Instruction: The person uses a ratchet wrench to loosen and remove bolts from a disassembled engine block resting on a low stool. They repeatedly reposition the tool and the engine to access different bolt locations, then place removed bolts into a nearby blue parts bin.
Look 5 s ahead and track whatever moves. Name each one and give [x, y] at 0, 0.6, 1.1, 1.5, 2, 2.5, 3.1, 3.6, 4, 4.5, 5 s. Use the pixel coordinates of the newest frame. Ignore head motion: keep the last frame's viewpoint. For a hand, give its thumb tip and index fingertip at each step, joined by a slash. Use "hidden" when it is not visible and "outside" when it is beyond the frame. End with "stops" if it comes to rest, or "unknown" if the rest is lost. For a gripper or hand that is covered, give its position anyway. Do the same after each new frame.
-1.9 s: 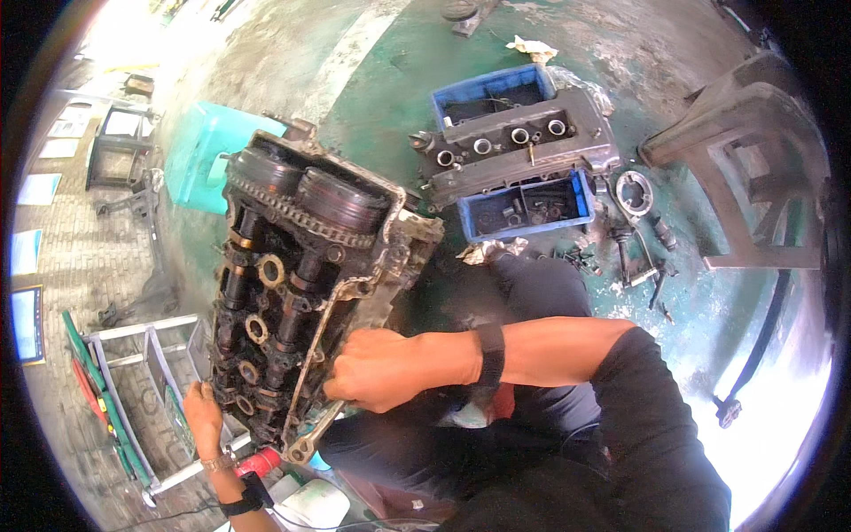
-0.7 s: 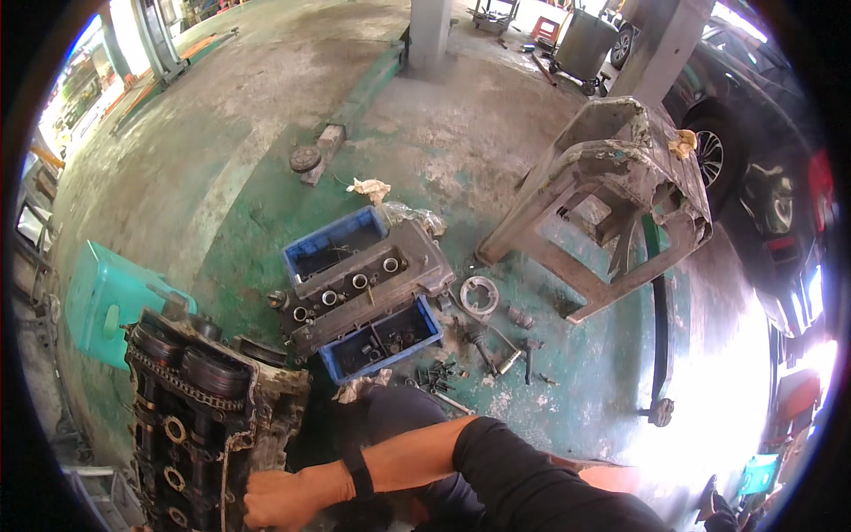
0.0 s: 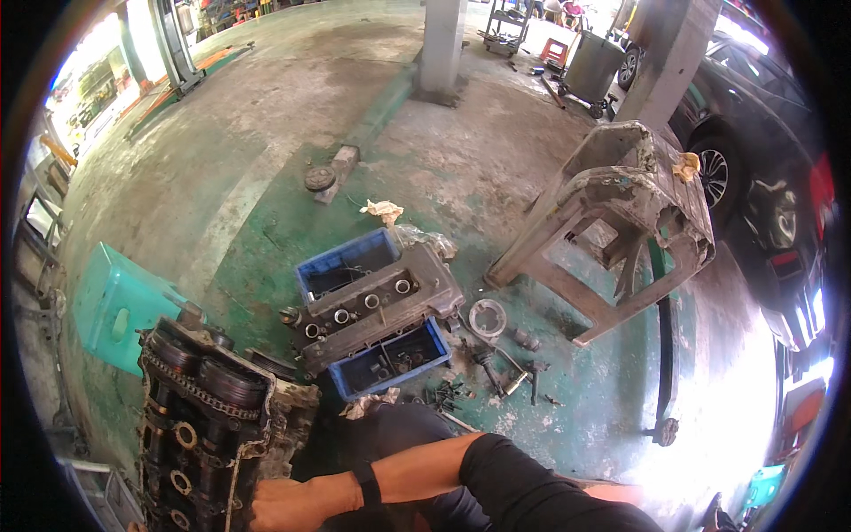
right hand: outside/[277, 525] outside/[278, 523] [265, 529]/[258, 517] outside/[262, 520] outside/[268, 526] [276, 531]/[271, 525] [281, 531]/[274, 524] outside/[270, 523] [291, 531]/[281, 524] stops

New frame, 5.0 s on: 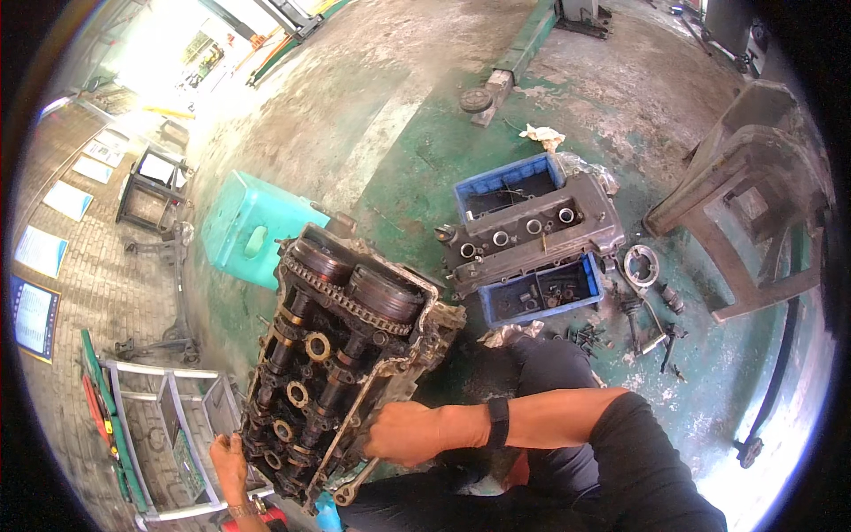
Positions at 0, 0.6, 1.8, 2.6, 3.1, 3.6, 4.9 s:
metal ratchet wrench: [363, 475] [365, 472] [366, 472] [353, 454] [352, 456] [362, 459] [368, 467]
left hand: [235, 434]/[232, 448] [235, 434]/[232, 450] [228, 436]/[226, 452] [352, 486]/[361, 484] [369, 466]/[379, 451] [354, 468]/[369, 447] [342, 488]/[369, 452]
right hand: [399, 454]/[392, 446] [397, 453]/[392, 446] [403, 454]/[394, 447] [375, 467]/[380, 448] [382, 460]/[375, 447] [389, 458]/[381, 447] [404, 460]/[387, 446]

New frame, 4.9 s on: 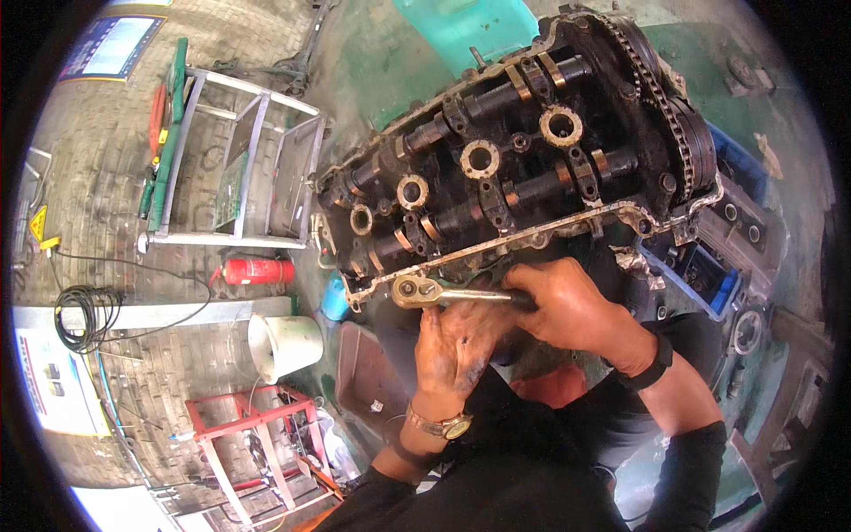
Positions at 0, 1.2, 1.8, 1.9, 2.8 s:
metal ratchet wrench: [468, 294] [794, 281] [708, 354] [704, 348] hidden
left hand: [419, 300]/[481, 278] [351, 229]/[329, 227] [313, 227]/[300, 226] [310, 229]/[298, 224] [307, 238]/[290, 234]
right hand: [512, 314]/[508, 286] [766, 297]/[770, 295] [689, 357]/[688, 363] [685, 353]/[685, 358] [670, 354]/[669, 356]

